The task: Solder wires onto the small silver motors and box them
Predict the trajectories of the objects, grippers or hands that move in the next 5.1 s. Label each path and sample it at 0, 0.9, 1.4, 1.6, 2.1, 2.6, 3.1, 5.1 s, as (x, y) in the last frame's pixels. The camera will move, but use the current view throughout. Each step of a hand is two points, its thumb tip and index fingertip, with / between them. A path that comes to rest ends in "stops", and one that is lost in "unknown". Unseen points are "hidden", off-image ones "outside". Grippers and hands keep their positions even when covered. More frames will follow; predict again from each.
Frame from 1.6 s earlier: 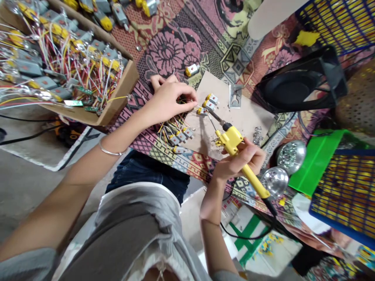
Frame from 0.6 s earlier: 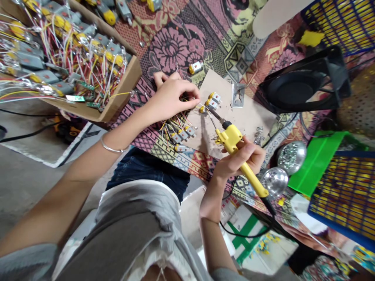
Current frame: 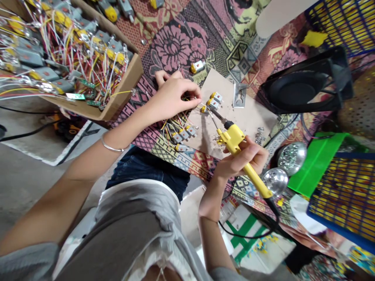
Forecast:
right hand: (252, 150)/(246, 138) (251, 144)/(240, 141) (254, 139)/(242, 130) (255, 138)/(240, 135) (255, 143)/(241, 140) (261, 144)/(247, 141) (258, 142)/(242, 139) (234, 133)/(238, 135)

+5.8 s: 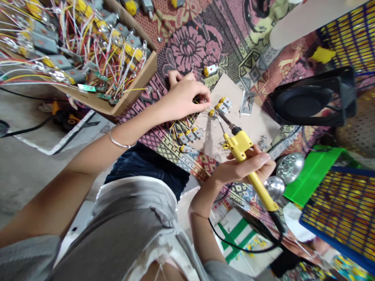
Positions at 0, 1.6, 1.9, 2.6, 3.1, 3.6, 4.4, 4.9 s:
yellow soldering iron: (246, 158) (249, 162) (250, 163) (266, 170) stops
small silver motor with yellow cap: (213, 113) (213, 113) (213, 113) (213, 113) (208, 120) (204, 128) stops
thin wire lead with green board: (199, 105) (200, 105) (200, 105) (195, 105) (190, 103) (186, 101) stops
left hand: (210, 105)/(208, 107) (209, 104)/(206, 107) (210, 105)/(207, 107) (206, 102)/(210, 102) (199, 112)/(208, 119) outside outside outside
right hand: (267, 157)/(250, 157) (268, 158)/(253, 160) (250, 140)/(242, 145) (290, 172)/(273, 165) (291, 174)/(271, 164) (292, 173)/(270, 161) (290, 174)/(269, 164) (284, 173)/(267, 165)

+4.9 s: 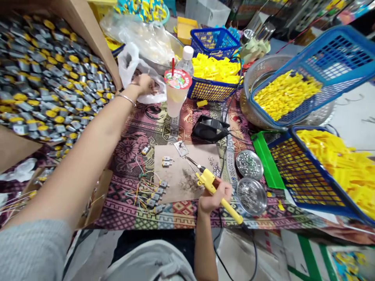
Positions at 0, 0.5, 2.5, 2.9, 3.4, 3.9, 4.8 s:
yellow soldering iron: (213, 188) (210, 188) (204, 190) stops
bunch of coloured wires with green boards: (148, 86) (131, 55) (89, 130) (87, 131) (108, 151) hidden hidden
left hand: (157, 92)/(153, 89) (135, 50)/(133, 49) (83, 110)/(91, 100) (87, 118)/(93, 109) (123, 142)/(124, 142) (142, 142)/(146, 142) (157, 145)/(158, 144)
right hand: (223, 184)/(216, 182) (220, 182)/(213, 181) (211, 185)/(204, 181) (211, 184)/(204, 180) (212, 184)/(206, 181) stops

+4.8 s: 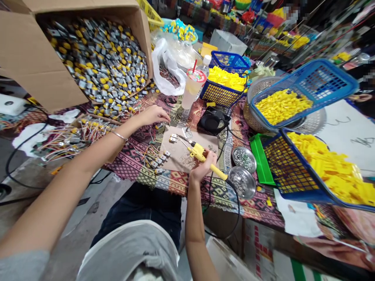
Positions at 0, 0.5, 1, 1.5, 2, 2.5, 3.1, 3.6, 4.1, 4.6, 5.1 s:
yellow soldering iron: (204, 158) (208, 157) (202, 144) (202, 147) (200, 146) (202, 147) (202, 147) (199, 148) (197, 149) stops
thin wire lead with green board: (155, 126) (154, 126) (161, 137) (161, 139) (160, 133) (163, 137) (164, 135) (162, 136) stops
left hand: (170, 121)/(170, 123) (168, 115)/(166, 116) (165, 135)/(167, 135) (168, 136)/(168, 136) (161, 131)/(165, 124) (163, 136)/(165, 141) (167, 137)/(169, 137) stops
right hand: (211, 151)/(206, 153) (218, 151)/(211, 153) (205, 133)/(203, 142) (204, 138)/(203, 145) (204, 138)/(202, 144) (207, 138)/(203, 142) (206, 139)/(203, 144) (202, 140)/(200, 145) (199, 140)/(198, 147) stops

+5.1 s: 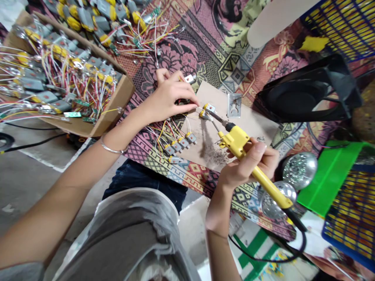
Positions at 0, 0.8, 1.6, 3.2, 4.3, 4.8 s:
yellow soldering iron: (246, 155) (250, 161) hidden (258, 163) (261, 164) (264, 172)
thin wire lead with green board: (186, 103) (186, 103) (186, 95) hidden (178, 102) (180, 106)
left hand: (199, 106)/(199, 109) (199, 106)/(199, 108) (190, 99)/(194, 91) unknown
right hand: (264, 143)/(250, 146) (269, 153)/(254, 152) unknown

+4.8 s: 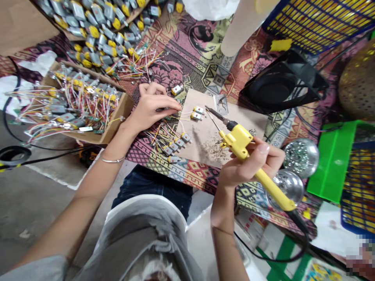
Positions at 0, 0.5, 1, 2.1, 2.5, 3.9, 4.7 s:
yellow soldering iron: (249, 155) (239, 153) (240, 152) (233, 153) (232, 153) hidden (226, 154)
left hand: (177, 108)/(180, 109) (186, 113)/(189, 112) (188, 113)/(187, 111) (191, 112)/(188, 112) stops
right hand: (267, 145)/(253, 144) (254, 148)/(242, 149) (256, 140)/(244, 150) (245, 144)/(233, 146) (245, 143)/(237, 147) unknown

